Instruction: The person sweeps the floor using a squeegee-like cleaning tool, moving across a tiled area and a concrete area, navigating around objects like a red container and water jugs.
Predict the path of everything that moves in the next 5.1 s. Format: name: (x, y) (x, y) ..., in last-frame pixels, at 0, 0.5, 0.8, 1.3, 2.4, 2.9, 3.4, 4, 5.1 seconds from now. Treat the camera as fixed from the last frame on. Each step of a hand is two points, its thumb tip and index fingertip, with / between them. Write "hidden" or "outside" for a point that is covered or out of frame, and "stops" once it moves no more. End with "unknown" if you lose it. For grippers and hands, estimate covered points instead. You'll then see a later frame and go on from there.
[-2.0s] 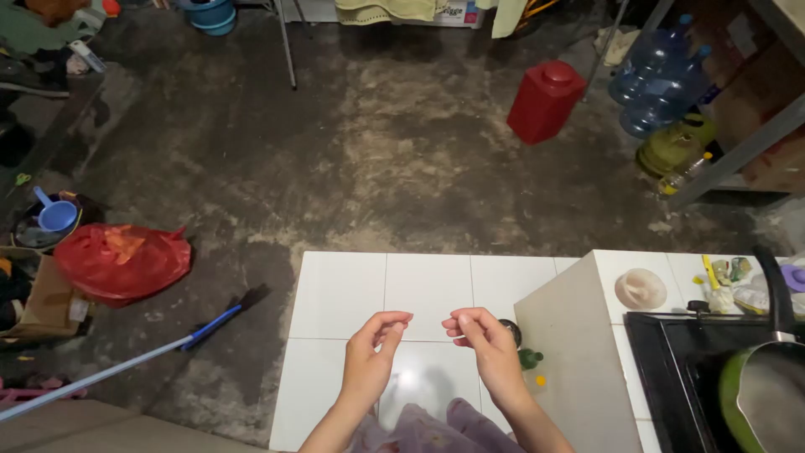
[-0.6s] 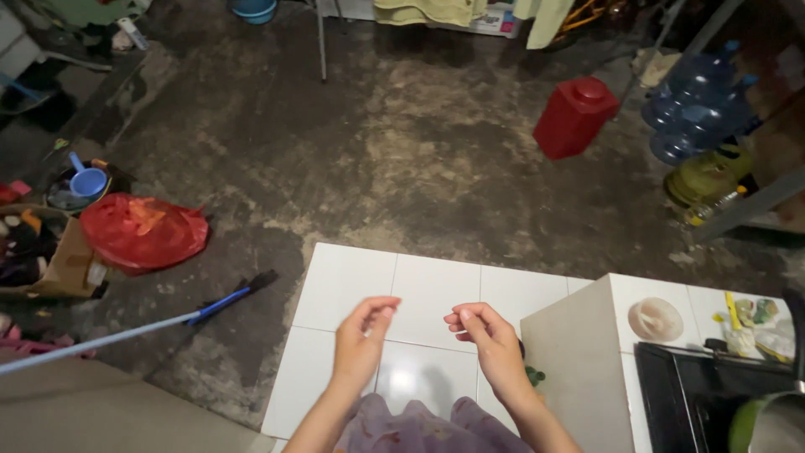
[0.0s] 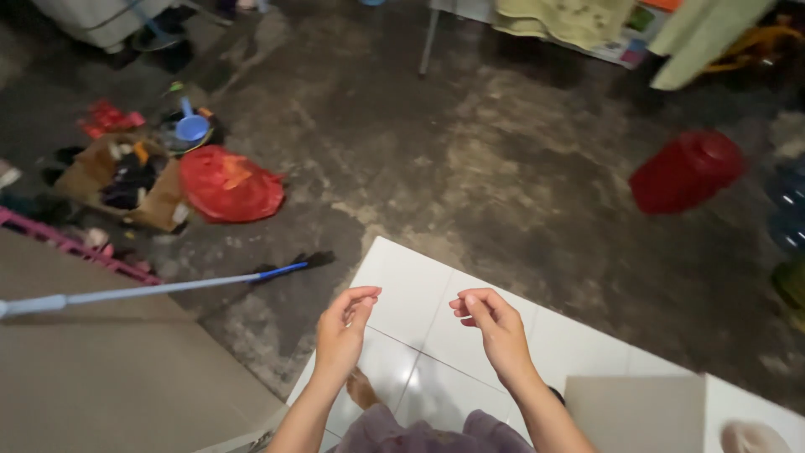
blue long-handled broom with black bristles: (157, 289) (157, 289) (157, 289) (157, 289) (161, 287) (185, 286) (224, 258) (290, 234) (350, 357)
left hand: (369, 301)/(376, 293) (278, 263)/(285, 256) (224, 256)/(229, 248) (137, 256)/(137, 249) (127, 310)/(91, 340) (136, 315)/(100, 342) (191, 281)/(163, 300) (280, 240)/(259, 252) (363, 352)/(347, 358)
right hand: (472, 297)/(459, 301) (351, 231)/(341, 239) (307, 214)/(300, 223) (249, 160)/(244, 167) (99, 304)/(111, 312) (132, 310)/(137, 317) (216, 249)/(213, 249) (295, 228)/(297, 229) (360, 342)/(370, 343)

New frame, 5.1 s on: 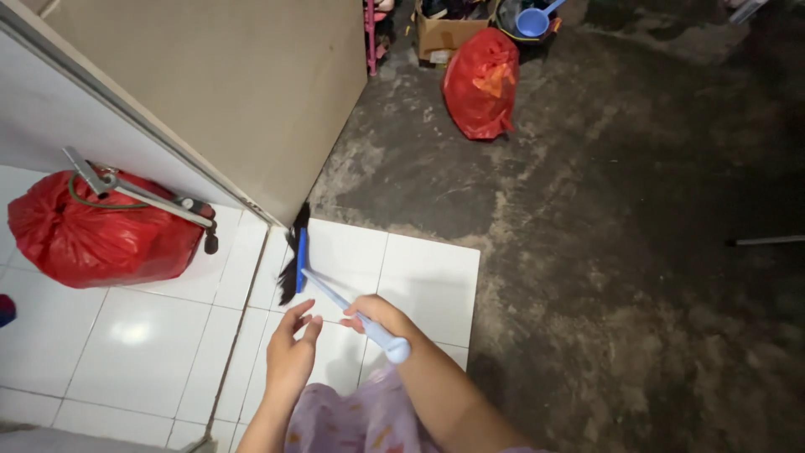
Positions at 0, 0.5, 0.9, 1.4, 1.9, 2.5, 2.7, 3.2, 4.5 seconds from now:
blue long-handled broom with black bristles: (336, 298) (488, 336) (539, 338) (328, 379) (395, 379) (447, 379) (369, 360) (331, 348) (340, 366)
left hand: (316, 322)/(311, 304) (441, 302)/(436, 289) (460, 325)/(456, 310) (393, 344)/(389, 328) (406, 311)/(406, 299) (376, 306)/(380, 296) (375, 304)/(380, 292) (375, 291)/(378, 281) (394, 294)/(406, 295)
right hand: (348, 305)/(350, 316) (497, 358)/(497, 363) (540, 366)/(544, 362) (373, 411)/(374, 409) (407, 413)/(410, 412) (438, 411)/(448, 408) (376, 402)/(381, 402) (321, 375)/(343, 358) (312, 383)/(311, 384)

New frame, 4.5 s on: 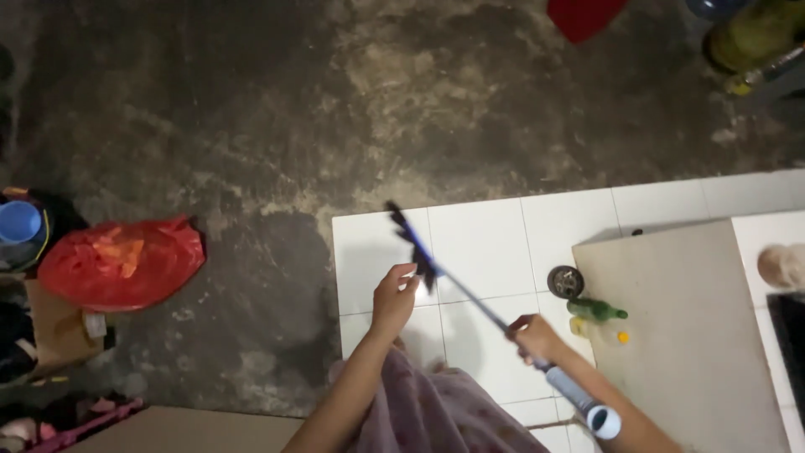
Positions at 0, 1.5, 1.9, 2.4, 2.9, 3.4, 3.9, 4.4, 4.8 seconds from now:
blue long-handled broom with black bristles: (488, 313) (528, 294) (533, 199) (609, 324) (571, 284) (596, 256) (587, 318) (594, 230) (565, 302)
left hand: (416, 279)/(412, 267) (542, 273)/(541, 269) (551, 192)/(562, 179) (643, 279)/(641, 274) (590, 263)/(593, 257) (644, 230)/(645, 223) (605, 295)/(608, 289) (625, 191)/(628, 184) (579, 267)/(581, 263)
right hand: (511, 334)/(510, 336) (509, 292)/(504, 287) (493, 196)/(494, 196) (582, 314)/(579, 314) (539, 276)/(537, 276) (552, 247)/(552, 248) (558, 311)/(556, 311) (557, 222)/(559, 224) (543, 295)/(542, 297)

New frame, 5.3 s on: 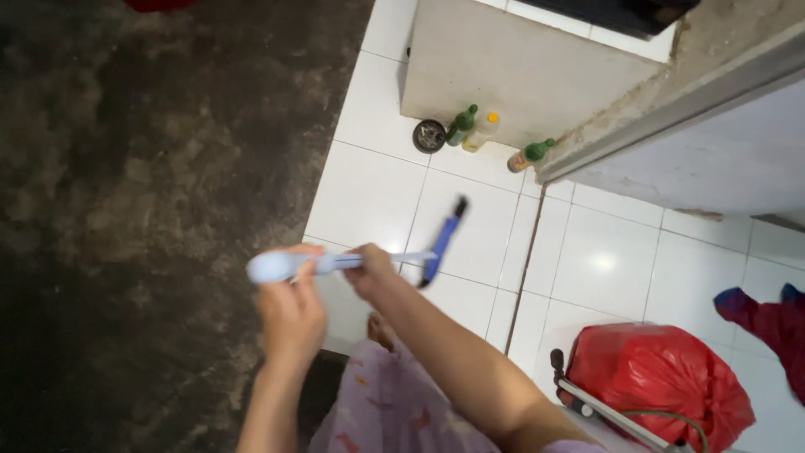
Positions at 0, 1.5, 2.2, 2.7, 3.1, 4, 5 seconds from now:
blue long-handled broom with black bristles: (371, 260) (425, 238) (403, 271) (462, 257) (390, 260) (338, 280) (387, 281)
left hand: (307, 262)/(310, 255) (415, 256)/(404, 243) (380, 292)/(367, 285) (424, 245)/(418, 235) (358, 268)/(351, 257) (270, 301)/(271, 288) (329, 265)/(332, 257)
right hand: (357, 251)/(357, 250) (405, 238)/(405, 236) (383, 270)/(382, 270) (441, 248)/(438, 248) (386, 257)/(384, 258) (327, 280)/(328, 283) (383, 275)/(373, 278)

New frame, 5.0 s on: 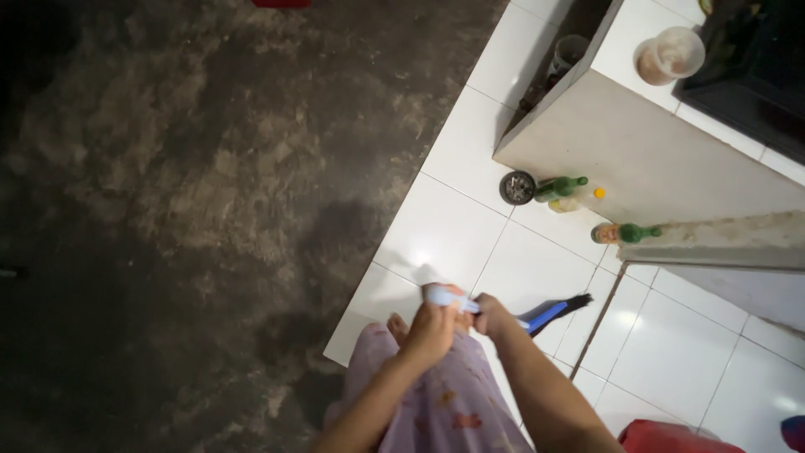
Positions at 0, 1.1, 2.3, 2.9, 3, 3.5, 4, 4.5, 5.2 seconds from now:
blue long-handled broom with black bristles: (484, 310) (463, 183) (435, 68) (504, 25) (495, 11) outside outside outside outside
left hand: (446, 297)/(446, 288) (453, 181)/(440, 173) (443, 33)/(433, 19) outside outside outside outside outside outside
right hand: (465, 292)/(455, 294) (442, 185)/(441, 188) (420, 95)/(421, 97) (482, 54)/(480, 57) (473, 44)/(470, 45) outside outside outside outside

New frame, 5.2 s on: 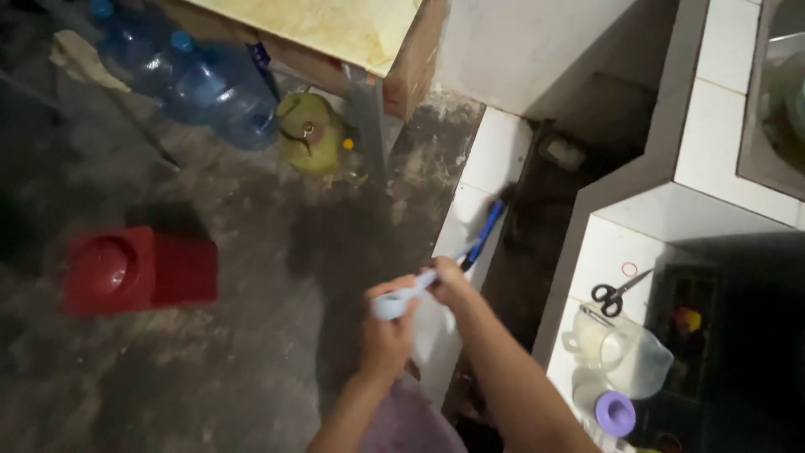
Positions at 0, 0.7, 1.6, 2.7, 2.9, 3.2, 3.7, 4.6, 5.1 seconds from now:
blue long-handled broom with black bristles: (435, 274) (393, 220) (438, 158) (454, 197) (458, 197) (471, 167) (491, 177) (445, 199) (438, 170)
left hand: (412, 299)/(399, 288) (364, 244)/(346, 232) (405, 156)/(393, 146) (441, 223)/(425, 212) (460, 233)/(441, 219) (457, 234)/(447, 204) (419, 230)/(409, 211) (376, 230)/(371, 215) (338, 254)/(333, 240)
right hand: (428, 261)/(428, 262) (381, 227)/(384, 226) (432, 172)/(429, 175) (435, 216)/(434, 219) (443, 218)/(442, 219) (461, 187)/(464, 191) (491, 202)/(496, 195) (447, 238)/(450, 232) (441, 205)/(442, 200)

